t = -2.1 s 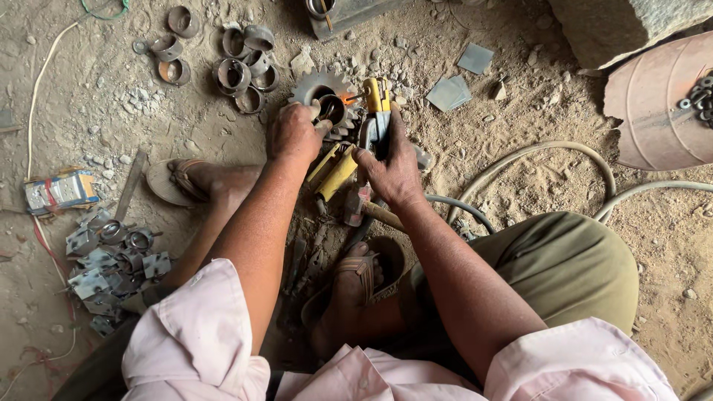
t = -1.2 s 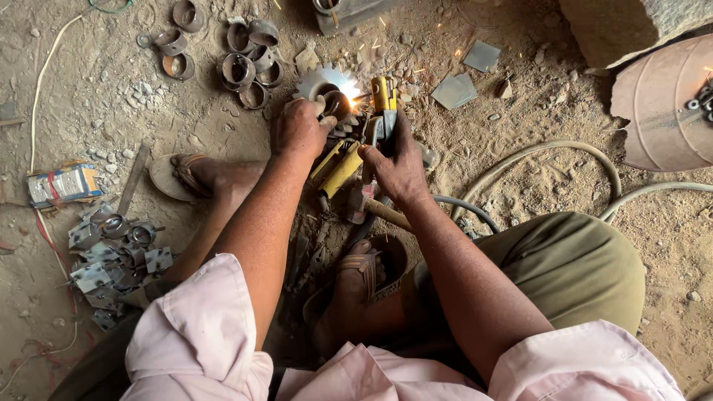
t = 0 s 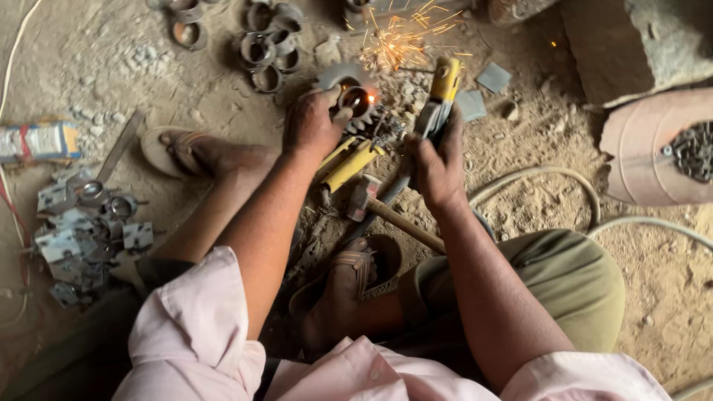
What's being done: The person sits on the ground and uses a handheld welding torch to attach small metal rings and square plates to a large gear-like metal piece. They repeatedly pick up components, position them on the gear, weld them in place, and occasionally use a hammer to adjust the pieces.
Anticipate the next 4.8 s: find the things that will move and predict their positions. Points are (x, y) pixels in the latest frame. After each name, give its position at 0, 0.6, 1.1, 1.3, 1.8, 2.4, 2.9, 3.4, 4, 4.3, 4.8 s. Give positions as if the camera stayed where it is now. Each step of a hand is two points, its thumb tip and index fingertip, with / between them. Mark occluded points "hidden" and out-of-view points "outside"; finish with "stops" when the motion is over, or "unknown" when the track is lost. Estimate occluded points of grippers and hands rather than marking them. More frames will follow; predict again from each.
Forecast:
yellow and black welding electrode holder: (437, 109) (326, 162) (327, 154) (330, 157) (327, 155) (330, 154) (323, 157) (324, 156) (328, 153) (378, 113) (396, 115)
left hand: (347, 112)/(335, 89) (251, 285)/(248, 264) (256, 282)/(258, 261) (257, 283)/(258, 261) (261, 283)/(262, 264) (263, 282)/(266, 262) (266, 280)/(267, 260) (266, 281)/(267, 263) (272, 281)/(271, 263) (285, 275)/(282, 257) (296, 274)/(291, 257)
right hand: (412, 138)/(445, 101) (341, 178)/(321, 142) (343, 181)/(324, 137) (342, 183)/(323, 138) (347, 179)/(319, 138) (346, 178)/(322, 137) (336, 178)/(316, 141) (343, 179)/(321, 139) (343, 173)/(322, 138) (364, 148)/(387, 97) (382, 144)/(416, 99)

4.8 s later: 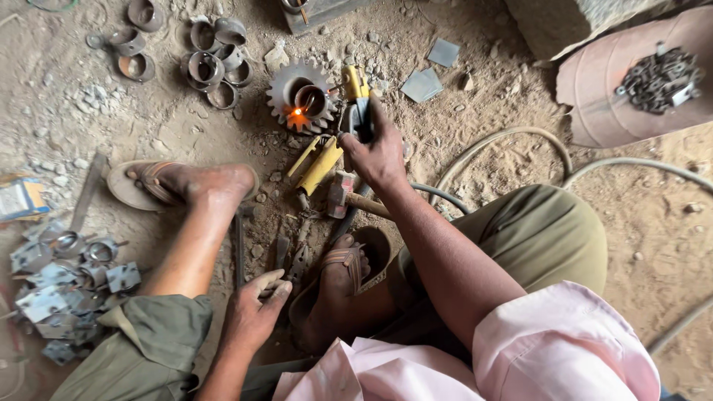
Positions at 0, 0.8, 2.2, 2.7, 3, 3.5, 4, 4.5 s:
yellow and black welding electrode holder: (359, 107) (359, 108) (360, 104) (358, 105) (358, 107) (376, 103) (395, 137) (411, 166)
small square metal plate: (420, 87) (420, 87) (420, 87) (420, 87) (420, 87) (420, 87) (420, 87) (399, 90)
left hand: (289, 286)/(282, 270) (290, 285)/(282, 272) (286, 285)/(279, 272) (288, 285)/(281, 271) (289, 285)/(282, 270) (289, 281)/(282, 268) (284, 277)/(278, 262) (275, 208)/(274, 199)
right hand: (351, 139)/(376, 87) (348, 138)/(373, 96) (350, 132)/(371, 95) (348, 133)/(375, 95) (349, 135)/(367, 100) (360, 128)/(386, 99) (419, 133)/(452, 124) (384, 100)/(410, 91)

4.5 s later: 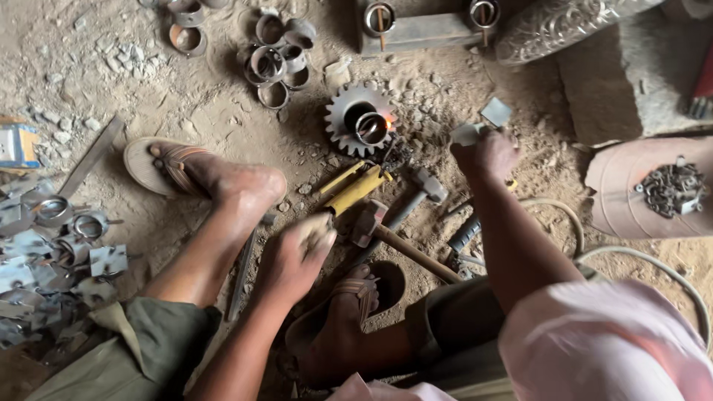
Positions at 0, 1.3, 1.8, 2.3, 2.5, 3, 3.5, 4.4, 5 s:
yellow and black welding electrode holder: (474, 223) (474, 223) (474, 223) (474, 223) (474, 223) (487, 203) (519, 194) (434, 135) (424, 139)
small square metal plate: (466, 135) (369, 120) (367, 119) (375, 119) stops
ball-peen hammer: (245, 262) (245, 262) (245, 262) (245, 262) (245, 262) (247, 235) (283, 245) (351, 94) (364, 85)
left hand: (335, 235)/(329, 221) (359, 143)/(351, 106) (358, 143)/(348, 99) (297, 192)/(292, 176) (287, 249)/(286, 249) (263, 260)/(251, 250) (283, 261)/(273, 252) (371, 100)/(359, 90) (376, 102)/(368, 82)
right hand: (450, 141)/(476, 139) (383, 142)/(378, 101) (383, 141)/(382, 93) (491, 151)/(532, 129) (476, 187)/(522, 180) (464, 206)/(482, 207) (503, 185)/(505, 186) (397, 181)/(447, 122) (390, 183)/(441, 123)

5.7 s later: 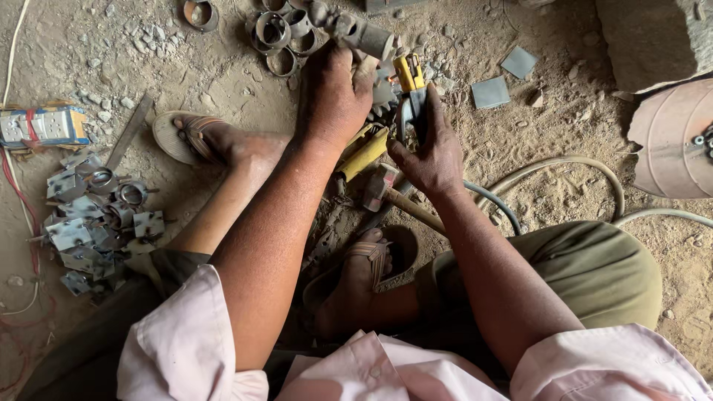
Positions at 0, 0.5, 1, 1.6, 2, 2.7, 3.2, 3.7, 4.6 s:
yellow and black welding electrode holder: (413, 97) (433, 86) (416, 95) (423, 100) (413, 105) (415, 95) (414, 96) (415, 97) (356, 141)
ball-peen hammer: (356, 43) (361, 37) (361, 38) (364, 37) (364, 36) (368, 39) (368, 39) (370, 36) (375, 21)
left hand: (373, 63)/(365, 42) (368, 71)/(361, 46) (372, 66)/(366, 50) (371, 68)/(368, 49) (372, 61)/(367, 49) (370, 69)/(366, 48) (370, 65)/(369, 47) (375, 54)/(372, 53) (375, 43)/(367, 12)
right hand: (393, 147)/(434, 84) (410, 137)/(458, 81) (396, 144)/(439, 84) (408, 134)/(433, 100) (414, 152)/(425, 85) (396, 144)/(434, 81) (394, 147)/(435, 83) (394, 145)/(425, 91) (374, 168)/(364, 119)

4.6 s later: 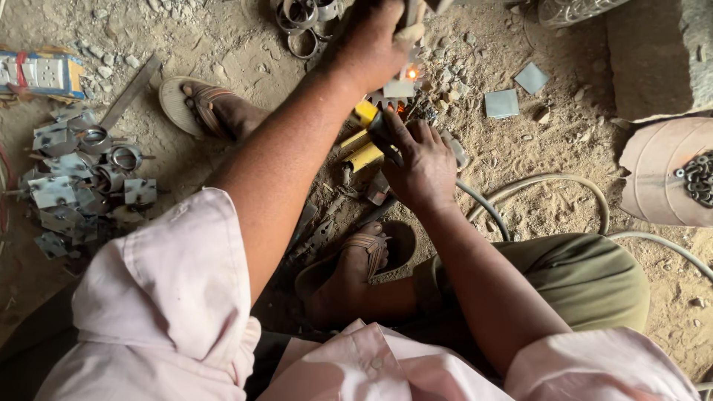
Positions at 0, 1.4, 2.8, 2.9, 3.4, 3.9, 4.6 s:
yellow and black welding electrode holder: (381, 130) (394, 131) (397, 129) (398, 129) (427, 119) (458, 108) (420, 68)
ball-peen hammer: (414, 11) (411, 16) (413, 17) (414, 15) (393, 19) (372, 22) (340, 85)
left hand: (411, 34)/outside (413, 37)/outside (410, 41)/outside (409, 42)/outside (423, 28)/outside (394, 54)/(383, 58) (367, 76)/(379, 68)
right hand: (393, 160)/(391, 110) (403, 160)/(406, 111) (404, 153)/(411, 114) (405, 156)/(411, 118) (410, 158)/(408, 129) (437, 141)/(467, 103) (404, 108)/(435, 63)

